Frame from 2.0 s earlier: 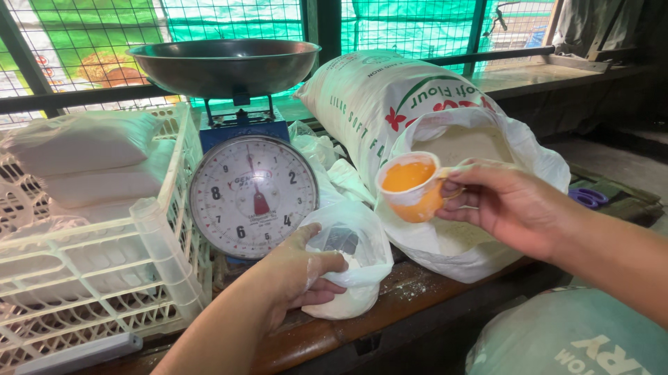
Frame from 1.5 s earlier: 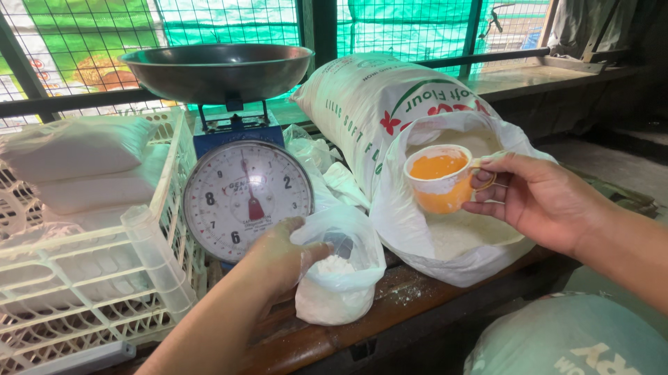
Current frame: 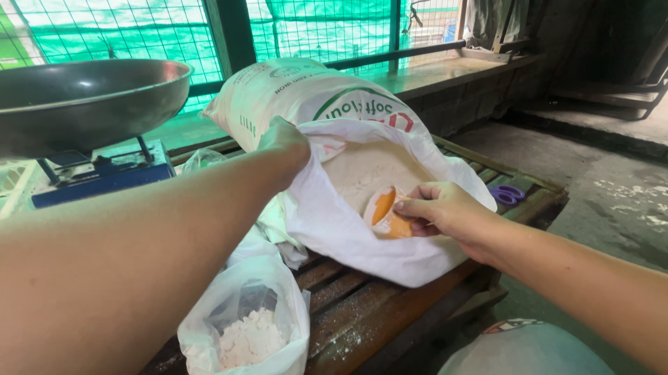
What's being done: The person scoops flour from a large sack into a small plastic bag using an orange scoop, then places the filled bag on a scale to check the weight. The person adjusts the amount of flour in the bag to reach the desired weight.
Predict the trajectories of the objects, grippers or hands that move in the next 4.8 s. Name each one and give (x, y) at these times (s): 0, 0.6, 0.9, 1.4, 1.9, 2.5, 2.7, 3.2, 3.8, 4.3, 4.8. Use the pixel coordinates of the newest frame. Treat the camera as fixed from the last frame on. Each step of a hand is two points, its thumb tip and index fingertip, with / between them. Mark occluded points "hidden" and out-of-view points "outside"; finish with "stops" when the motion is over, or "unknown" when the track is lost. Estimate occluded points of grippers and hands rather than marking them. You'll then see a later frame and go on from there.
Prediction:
orange scoop cup: (389, 214) (393, 194) (391, 201) (396, 206) (401, 202) (389, 205) (377, 185) (337, 180) (399, 176) (393, 177) (420, 216)
large white flour sack: (353, 165) (348, 153) (348, 160) (355, 158) (356, 160) (350, 165) (349, 163) (336, 168) (346, 171) (351, 171) (354, 170)
left hand: (295, 137)/(289, 138) (312, 94)/(307, 92) (314, 123)/(307, 116) (285, 156)/(322, 117) (323, 134)/(326, 127) (318, 140)/(320, 148) (315, 138)/(306, 147) (320, 141)/(310, 143) (339, 150)/(316, 150) (363, 141)/(329, 104) (312, 91)/(299, 111)
right hand: (397, 203)/(403, 211) (400, 186)/(409, 193) (398, 195)/(408, 203) (404, 198)/(415, 207) (407, 195)/(415, 203) (395, 210)/(405, 211) (383, 202)/(385, 196) (350, 195)/(343, 194) (408, 210)/(399, 199) (394, 206)/(391, 197) (417, 192)/(421, 190)

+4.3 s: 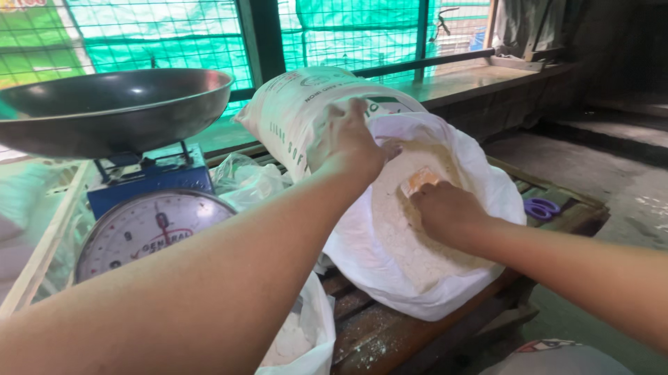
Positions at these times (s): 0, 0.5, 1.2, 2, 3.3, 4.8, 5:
orange scoop cup: (422, 185) (449, 225) (464, 239) (464, 239) (464, 239) (443, 241) (445, 229)
left hand: (395, 148)/(362, 111) (347, 99)/(331, 118) (328, 121)/(315, 147) (338, 131)/(311, 152) (318, 171)/(360, 207) (387, 189)/(323, 127) (372, 203)/(320, 143)
right hand: (423, 214)/(420, 205) (447, 201)/(452, 199) (446, 142)/(440, 132) (430, 151)/(425, 152) (480, 185)/(479, 187) (443, 282)/(436, 283) (439, 272)/(442, 267)

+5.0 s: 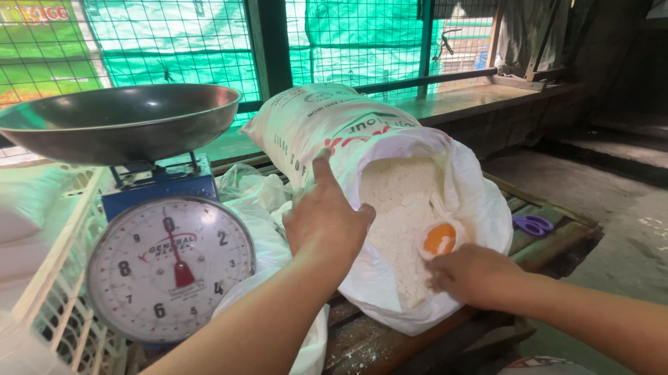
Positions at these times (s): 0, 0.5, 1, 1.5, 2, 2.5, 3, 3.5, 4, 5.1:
orange scoop cup: (441, 241) (449, 231) (451, 220) (454, 225) (411, 230) (409, 231) (406, 232) (402, 203) (276, 291) (368, 215)
small clear plastic bag of flour: (277, 323) (277, 323) (277, 323) (286, 336) (286, 338) (282, 335) (285, 336) (288, 331) (280, 343) (289, 335)
left hand: (368, 212)/(320, 153) (350, 215)/(302, 180) (264, 281)/(258, 262) (257, 340)/(252, 323) (265, 346)/(254, 315) (259, 341)/(240, 306) (262, 345)/(237, 306) (267, 343)/(240, 295) (258, 364)/(227, 301) (264, 362)/(230, 306)
right hand: (434, 282)/(437, 278) (438, 247)/(462, 242) (440, 237)/(454, 241) (445, 244)/(452, 243) (404, 250)/(408, 249) (379, 253)/(363, 254) (422, 234)/(423, 242) (455, 196)/(456, 215) (292, 329)/(300, 320) (413, 242)/(405, 252)

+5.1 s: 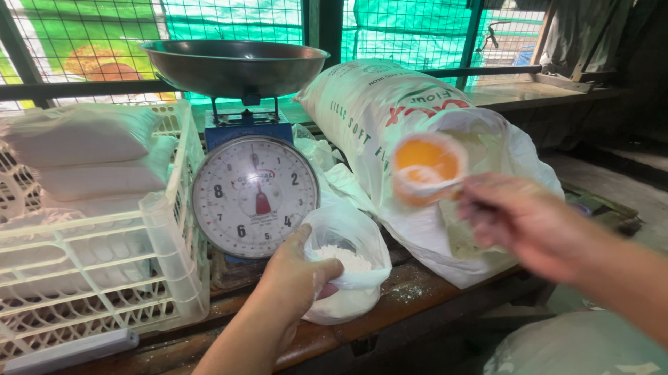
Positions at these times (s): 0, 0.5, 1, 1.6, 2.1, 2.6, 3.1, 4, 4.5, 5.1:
orange scoop cup: (428, 170) (496, 202) (469, 215) (443, 230) (446, 206) (441, 160) (352, 226) (378, 190) (483, 180) (483, 197)
left hand: (344, 265)/(309, 227) (345, 264)/(313, 230) (344, 268)/(314, 233) (344, 268)/(316, 233) (344, 265)/(315, 230) (344, 263)/(314, 230) (343, 265)/(310, 228) (348, 240)/(317, 207) (343, 240)/(321, 218) (345, 240)/(325, 222)
right hand: (477, 185)/(465, 196) (505, 214)/(510, 214) (481, 232)/(490, 230) (451, 240)/(461, 253) (477, 204)/(482, 216) (499, 144)/(495, 158) (385, 269)/(381, 257) (407, 221)/(405, 223) (518, 182)/(514, 197) (481, 197)/(487, 206)

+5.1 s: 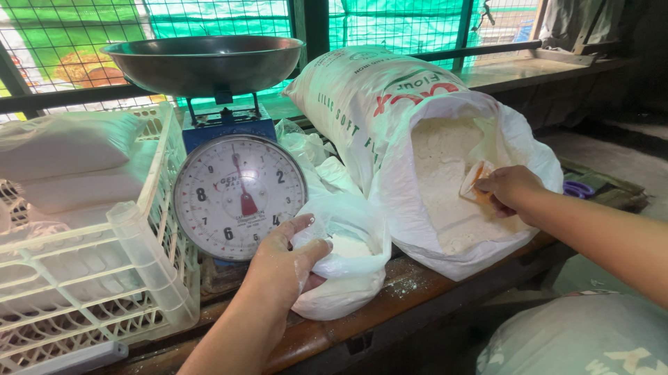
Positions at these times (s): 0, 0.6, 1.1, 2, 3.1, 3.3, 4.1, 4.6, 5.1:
orange scoop cup: (479, 183) (472, 182) (471, 177) (419, 180) (449, 169) (451, 148) (337, 218) (355, 183) (463, 136)
right hand: (477, 184)/(483, 192) (466, 186)/(475, 194) (464, 180)/(470, 182) (416, 184)/(421, 196) (500, 161)/(500, 175) (518, 132)/(520, 156) (386, 258)/(373, 245) (392, 232)/(391, 222) (523, 134)/(515, 154)

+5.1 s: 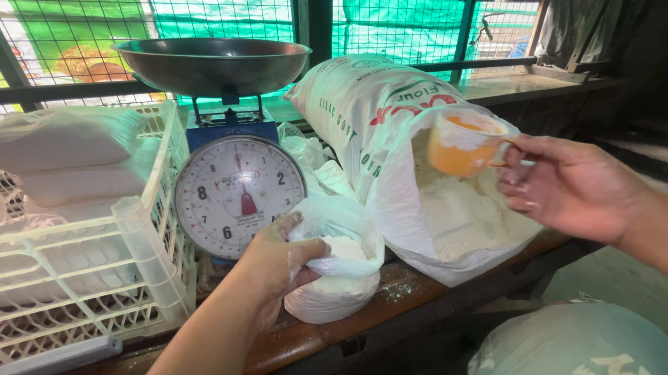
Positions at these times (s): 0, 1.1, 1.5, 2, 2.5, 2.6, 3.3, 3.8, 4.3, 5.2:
orange scoop cup: (463, 144) (450, 194) (424, 212) (413, 218) (429, 208) (431, 200) (371, 186) (334, 213) (338, 194) (478, 199)
left hand: (330, 243)/(309, 218) (331, 244)/(308, 227) (332, 246)/(317, 226) (332, 246)/(312, 225) (331, 240)/(311, 218) (328, 237)/(309, 215) (330, 235)/(322, 210) (326, 237)/(316, 208) (326, 230)/(315, 208) (327, 226)/(309, 199)
right hand: (521, 143)/(513, 163) (448, 211)/(456, 212) (428, 225)/(430, 234) (431, 215)/(431, 224) (458, 197)/(454, 204) (468, 191)/(464, 200) (420, 174)/(418, 188) (371, 255)/(371, 246) (379, 237)/(381, 228) (479, 203)/(491, 207)

